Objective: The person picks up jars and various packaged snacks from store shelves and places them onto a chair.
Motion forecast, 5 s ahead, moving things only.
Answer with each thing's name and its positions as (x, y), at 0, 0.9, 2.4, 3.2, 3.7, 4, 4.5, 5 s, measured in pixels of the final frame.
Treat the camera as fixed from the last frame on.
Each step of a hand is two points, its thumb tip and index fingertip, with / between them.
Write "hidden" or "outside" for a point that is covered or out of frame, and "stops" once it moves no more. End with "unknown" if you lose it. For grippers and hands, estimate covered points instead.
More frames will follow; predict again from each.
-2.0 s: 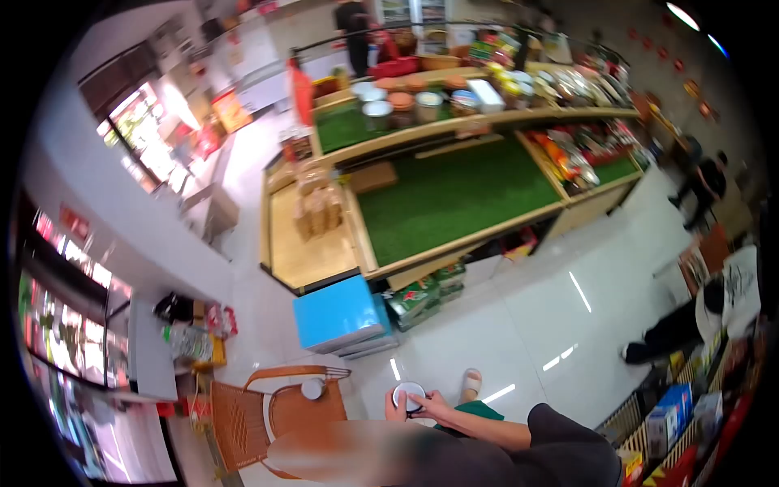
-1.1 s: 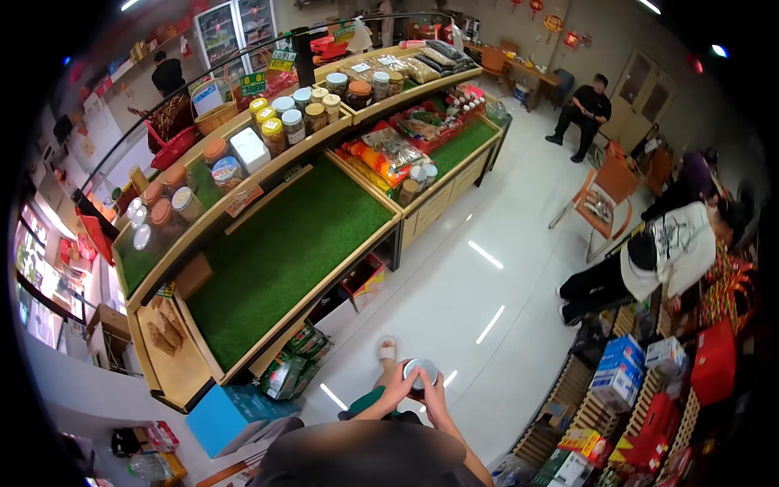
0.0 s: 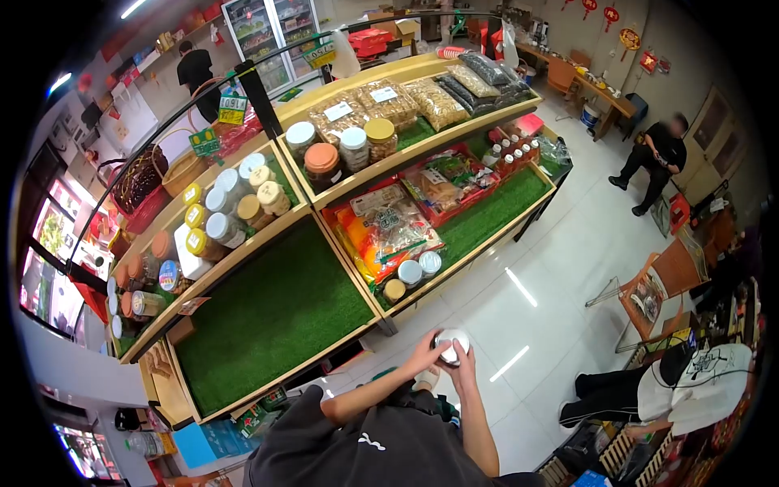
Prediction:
jar with silver lid: (452, 347) (442, 129) (406, 117) stops
left hand: (447, 344)/(442, 332) (441, 126)/(423, 122) (413, 115)/(397, 117) (437, 380)/(436, 384) (467, 438)/(469, 435) (401, 453)/(406, 450) outside outside
right hand: (458, 344)/(456, 339) (448, 124)/(443, 122) (408, 114)/(405, 118) (413, 312)/(412, 314) (386, 344)/(388, 337) (373, 356)/(380, 347) (267, 418)/(272, 415) (269, 442)/(275, 436)

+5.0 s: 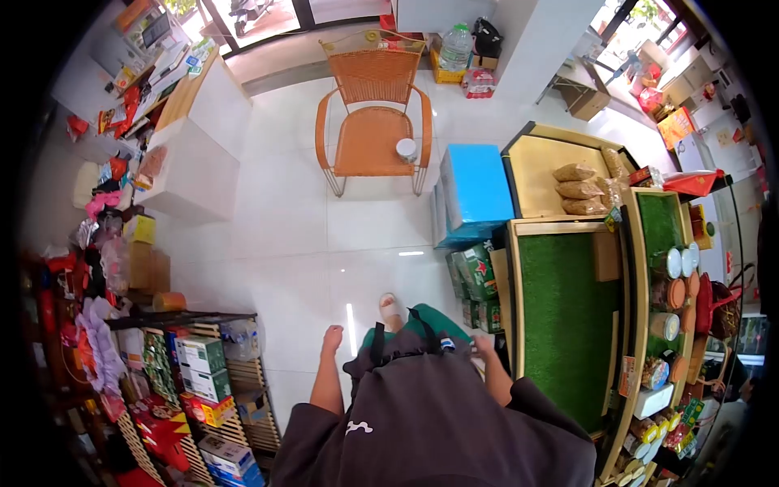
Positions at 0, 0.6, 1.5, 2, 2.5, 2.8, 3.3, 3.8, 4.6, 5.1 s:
jar with white patterned lid: (407, 150) (407, 150) (401, 149) (399, 131) (439, 217) (447, 309) (472, 382) (492, 429) outside outside
left hand: (342, 327)/(341, 328) (352, 198)/(349, 203) (400, 141)/(399, 144) (402, 126)/(400, 127) (444, 204)/(440, 205) (460, 300)/(457, 297) (487, 378)/(483, 374) (503, 429)/(499, 420) outside outside
right hand: (471, 334)/(472, 338) (418, 206)/(422, 214) (399, 146)/(408, 157) (402, 130)/(403, 145) (438, 223)/(437, 235) (442, 314)/(435, 319) (470, 391)/(456, 389) (492, 441)/(478, 432) outside outside

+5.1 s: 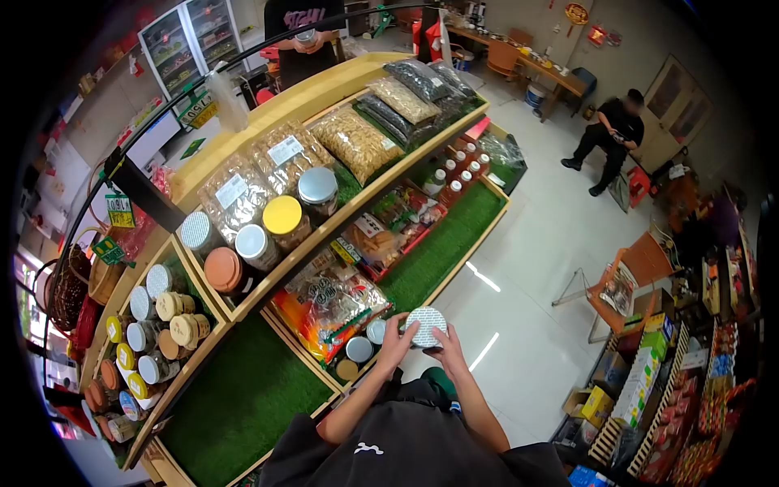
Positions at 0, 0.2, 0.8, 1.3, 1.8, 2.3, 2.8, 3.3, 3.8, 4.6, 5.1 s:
jar with white patterned lid: (426, 328) (417, 263) (376, 172) (387, 164) (384, 164) (354, 169) stops
left hand: (414, 325)/(408, 318) (408, 259)/(396, 251) (374, 158)/(345, 159) (387, 148)/(368, 145) (381, 154)/(370, 151) (356, 160)/(341, 163) (351, 168)/(334, 172) (373, 177)/(350, 172) (385, 191)/(361, 175) (382, 251)/(363, 233) (370, 415)/(366, 412)
right hand: (436, 330)/(437, 322) (430, 261)/(429, 252) (390, 160)/(383, 162) (401, 153)/(396, 156) (399, 150)/(390, 154) (367, 148)/(359, 151) (362, 155)/(360, 157) (371, 162)/(368, 154) (383, 185)/(378, 161) (371, 195)/(374, 170) (361, 209)/(372, 173)

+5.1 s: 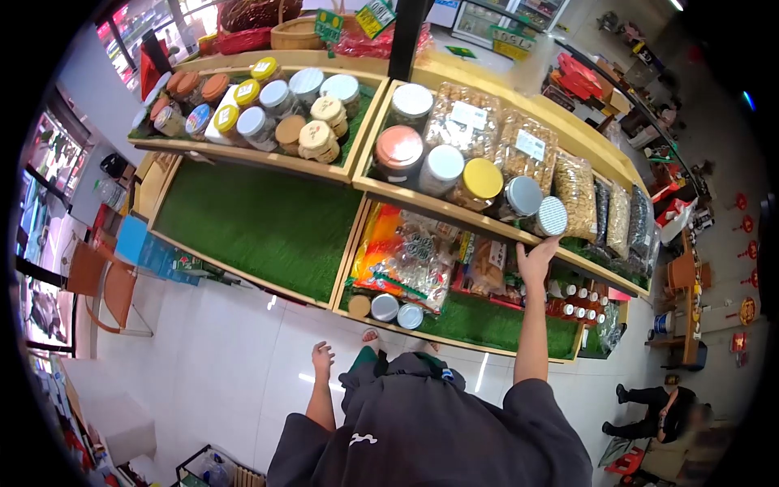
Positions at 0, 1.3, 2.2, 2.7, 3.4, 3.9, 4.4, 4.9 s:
clear snack bag with green trim: (416, 262) (416, 262) (416, 262) (412, 257) (435, 278) (436, 265) (440, 275) (438, 269)
orange rice cracker bag: (385, 243) (385, 243) (385, 243) (385, 243) (385, 243) (393, 253) (403, 250) (422, 243)
left hand: (326, 347)/(327, 342) (348, 343)/(336, 333) (366, 315)/(351, 304) (355, 283)/(339, 277) (380, 273)/(366, 263) (378, 265)/(371, 268) (389, 259)/(375, 256) (401, 251)/(393, 247)
right hand: (520, 244)/(553, 236) (445, 339)/(445, 340) (428, 296)/(440, 301) (415, 280)/(416, 283) (456, 307)/(459, 306) (459, 294)/(462, 290) (455, 307)/(455, 305) (451, 295)/(452, 287)

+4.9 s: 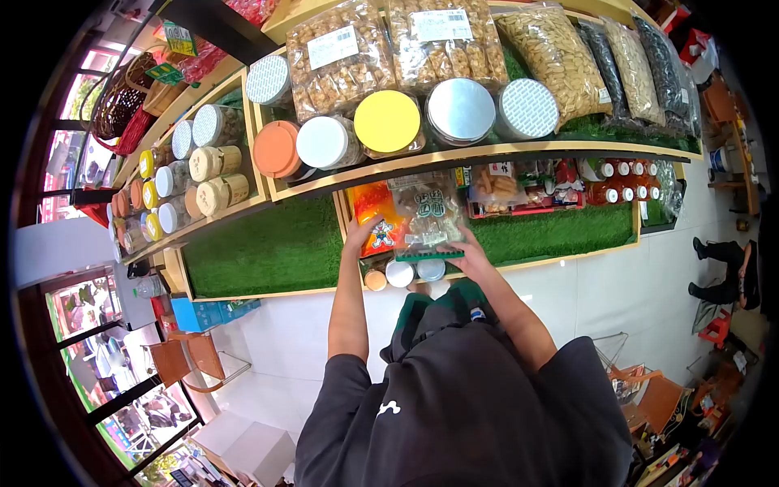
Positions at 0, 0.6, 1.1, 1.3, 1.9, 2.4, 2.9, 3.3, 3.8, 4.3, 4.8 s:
clear snack bag with green trim: (430, 215) (419, 221) (393, 240) (375, 266) (283, 351) (259, 393) (222, 387) (214, 382) (202, 389) (196, 373) (198, 363)
orange rice cracker bag: (381, 215) (360, 230) stops
left hand: (380, 217)/(374, 213) (388, 217)/(391, 208) (373, 268)/(364, 239) (359, 303)/(343, 269) (283, 396)/(262, 371) (265, 426)/(255, 413) (227, 405)/(227, 400) (216, 398)/(218, 394) (204, 403)/(206, 401) (199, 384)/(199, 383) (200, 371)/(202, 370)
right hand: (453, 243)/(456, 226) (443, 249)/(439, 230) (441, 243)/(425, 238) (405, 255)/(394, 245) (278, 345)/(284, 333) (241, 387)/(247, 381) (210, 376)/(215, 372) (203, 374)/(207, 372) (191, 385)/(194, 385) (196, 363)/(199, 362) (207, 353)/(208, 351)

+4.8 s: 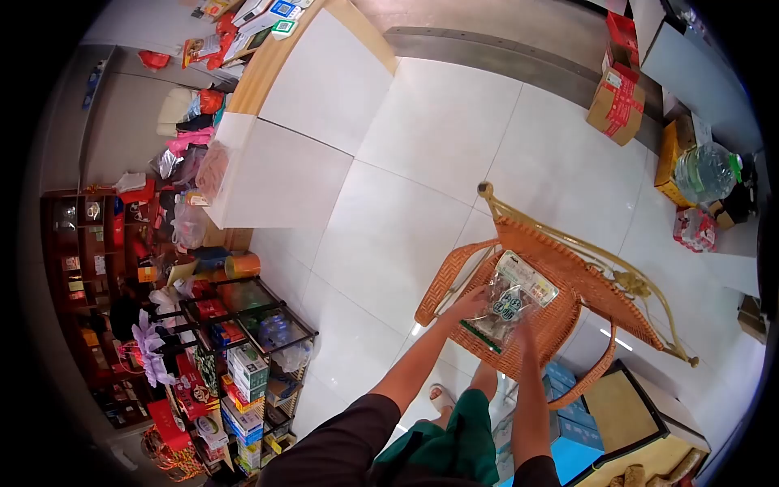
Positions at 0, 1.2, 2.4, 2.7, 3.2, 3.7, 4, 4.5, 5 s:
clear snack bag with green trim: (509, 302) hidden hidden hidden (455, 477) stops
left hand: (487, 304)/(489, 288) outside outside outside outside outside outside outside outside
right hand: (516, 317)/(518, 314) (321, 458)/(326, 450) outside outside outside outside outside outside outside

